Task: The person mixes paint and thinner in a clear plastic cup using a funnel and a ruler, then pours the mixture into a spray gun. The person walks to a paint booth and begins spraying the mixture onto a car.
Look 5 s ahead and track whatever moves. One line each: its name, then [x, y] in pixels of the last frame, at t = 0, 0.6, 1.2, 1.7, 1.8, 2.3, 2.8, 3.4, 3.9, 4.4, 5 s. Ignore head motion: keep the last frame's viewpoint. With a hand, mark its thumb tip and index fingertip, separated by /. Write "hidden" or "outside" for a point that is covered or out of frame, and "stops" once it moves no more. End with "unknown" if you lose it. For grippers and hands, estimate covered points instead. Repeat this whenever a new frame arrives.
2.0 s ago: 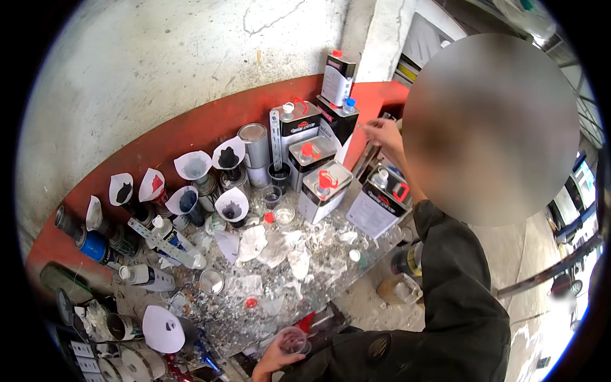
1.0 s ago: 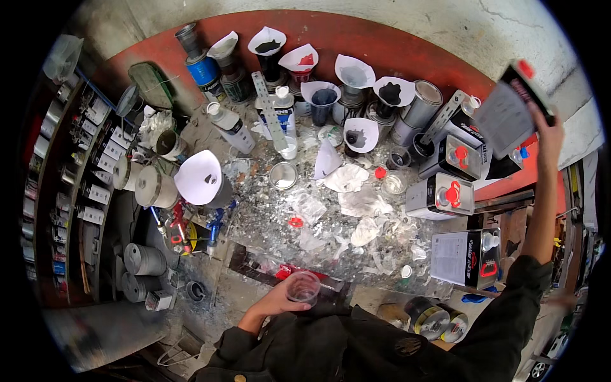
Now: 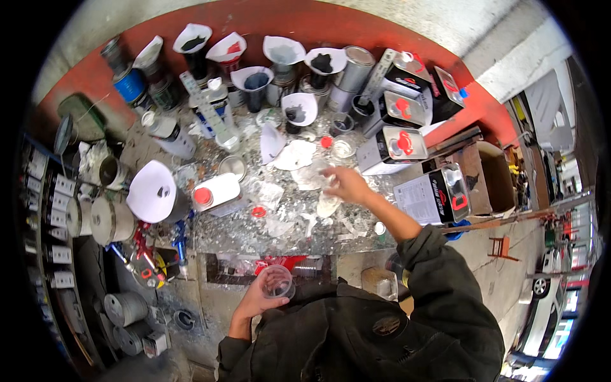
clear plastic cup: [275, 282] [286, 274] [284, 268] [287, 265] [287, 261] [286, 274] [307, 258] [284, 277] [255, 303] [278, 293] [302, 286]
large black and white Bonanza can: [445, 94] [445, 94] [445, 94] [445, 94] [445, 94] [441, 98] [463, 97] [458, 169] [370, 203] [373, 193] [373, 193]
blue cap: [462, 94] [462, 94] [462, 94] [462, 94] [465, 94] [479, 97] [492, 100] [542, 141] [410, 216] [406, 203] [403, 204]
crumpled white rag: [328, 204] [328, 204] [274, 183] stops
left hand: [287, 301]/[282, 271] [294, 296]/[292, 267] [294, 288]/[290, 259] [298, 283]/[293, 256] [297, 278]/[292, 252] [298, 287]/[283, 264] [322, 272]/[310, 250] [295, 296]/[290, 266] [264, 322]/[262, 291] [285, 316]/[287, 283] [307, 308]/[310, 273]
right hand: [323, 196]/[319, 173] [346, 218]/[349, 207] [272, 194]/[276, 175] [418, 99]/[416, 96] [452, 87]/[450, 87] [436, 79]/[441, 85] [470, 72]/[479, 78] [506, 87]/[512, 109] [393, 174]/[411, 187] [412, 218]/[415, 194] [407, 213]/[401, 210]

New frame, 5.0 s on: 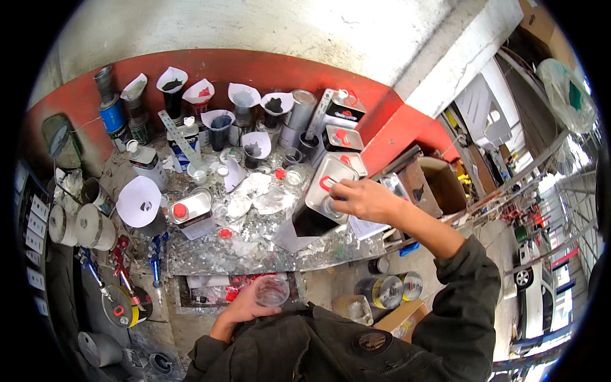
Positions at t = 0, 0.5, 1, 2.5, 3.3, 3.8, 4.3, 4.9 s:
clear plastic cup: [271, 292] [266, 291] [269, 291] [289, 294] [254, 319] [240, 320] [227, 323] [219, 329]
large black and white Bonanza can: [320, 201] [320, 201] [320, 201] [317, 200] [316, 218] [282, 265] [249, 289] [248, 291]
blue cap: [342, 200] [341, 200] [343, 201] hidden [392, 190] stops
left hand: [279, 312]/[276, 281] [275, 312]/[271, 281] [278, 313]/[276, 283] [301, 312]/[290, 284] [267, 335]/[250, 303] [254, 333]/[234, 306] [242, 334]/[217, 310] [232, 336]/[208, 318]
right hand: [348, 207]/[342, 204] [350, 203]/[345, 192] [348, 198]/[365, 201] [359, 177]/[354, 175] [323, 184]/[325, 200] [276, 245]/[275, 261] [223, 294]/[227, 305] [207, 313]/[213, 318]

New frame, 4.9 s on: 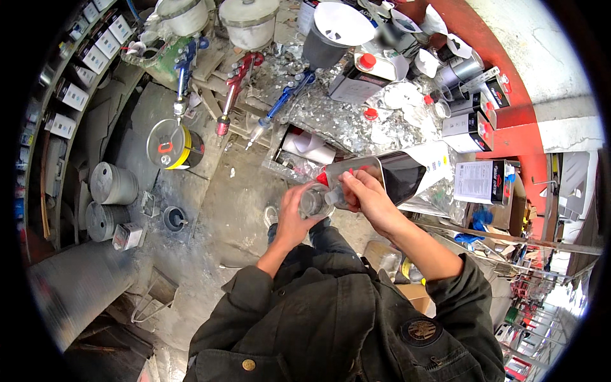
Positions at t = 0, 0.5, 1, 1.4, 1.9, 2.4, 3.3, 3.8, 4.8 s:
right hand: [344, 173]/[338, 183] [329, 175]/[332, 191] [330, 176]/[327, 187] [330, 176]/[332, 191] [330, 177]/[328, 189] [330, 177]/[327, 188] [336, 176]/[330, 186] [352, 174]/[342, 183] [371, 168]/[355, 179]

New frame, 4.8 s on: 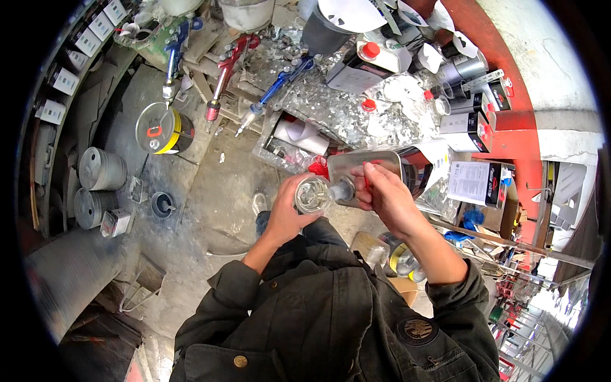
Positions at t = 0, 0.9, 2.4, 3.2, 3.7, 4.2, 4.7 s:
clear plastic cup: [313, 195] [334, 37] outside outside outside [343, 156] [324, 190]
large black and white Bonanza can: [384, 174] [476, 166] [479, 157] [479, 158] [479, 159] [463, 163] [400, 165]
left hand: [319, 212]/[309, 177] [354, 68]/[330, 15] outside outside outside [349, 179]/[336, 137] [327, 208]/[314, 172]
right hand: [369, 163]/[350, 174] [502, 145]/[488, 158] [508, 142]/[496, 153] [507, 142]/[496, 152] [507, 143]/[495, 153] [492, 150]/[473, 155] [399, 154]/[383, 157]

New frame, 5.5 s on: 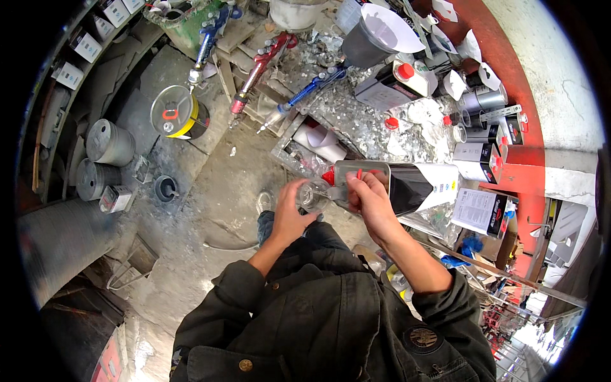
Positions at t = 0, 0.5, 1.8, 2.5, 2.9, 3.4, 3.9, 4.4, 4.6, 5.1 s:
clear plastic cup: [322, 197] [311, 195] [322, 199] [409, 196] [413, 174] [442, 157] [436, 159] [431, 157] stops
large black and white Bonanza can: [393, 187] [392, 188] [399, 190] [484, 194] [502, 197] [561, 212] [552, 193] [539, 172] [541, 166] [525, 158]
right hand: [349, 174]/[349, 185] [343, 176]/[344, 186] [379, 177]/[369, 185] [504, 186]/[490, 188] [519, 189]/[507, 192] unknown

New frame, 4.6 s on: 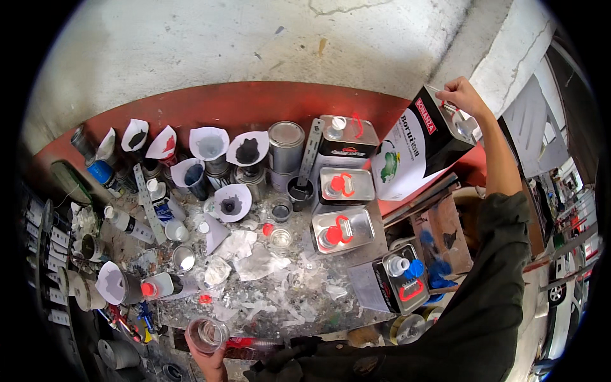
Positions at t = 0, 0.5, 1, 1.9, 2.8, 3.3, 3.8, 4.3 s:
clear plastic cup: [208, 334] [209, 338] [217, 327] [220, 336] [223, 334] [221, 333] [132, 326] [107, 299]
large black and white Bonanza can: [422, 141] [403, 148] [394, 148] stops
blue cap: [415, 268] [415, 268] [415, 268] [425, 146] [418, 142] [418, 141] [424, 140] [422, 137]
left hand: [224, 343]/[194, 320] [225, 346]/[194, 326] [231, 339]/[199, 314] [234, 346]/[205, 317] [238, 343]/[207, 320] [236, 343]/[206, 321] [148, 328]/[121, 314] [116, 305]/[93, 292]
right hand: [440, 95]/[451, 105] [400, 124]/[410, 130] [417, 156]/[415, 152] [425, 155]/[423, 140] [426, 134]/[422, 130] [417, 136]/[425, 144] [440, 142]/[433, 129] [431, 139]/[426, 130]

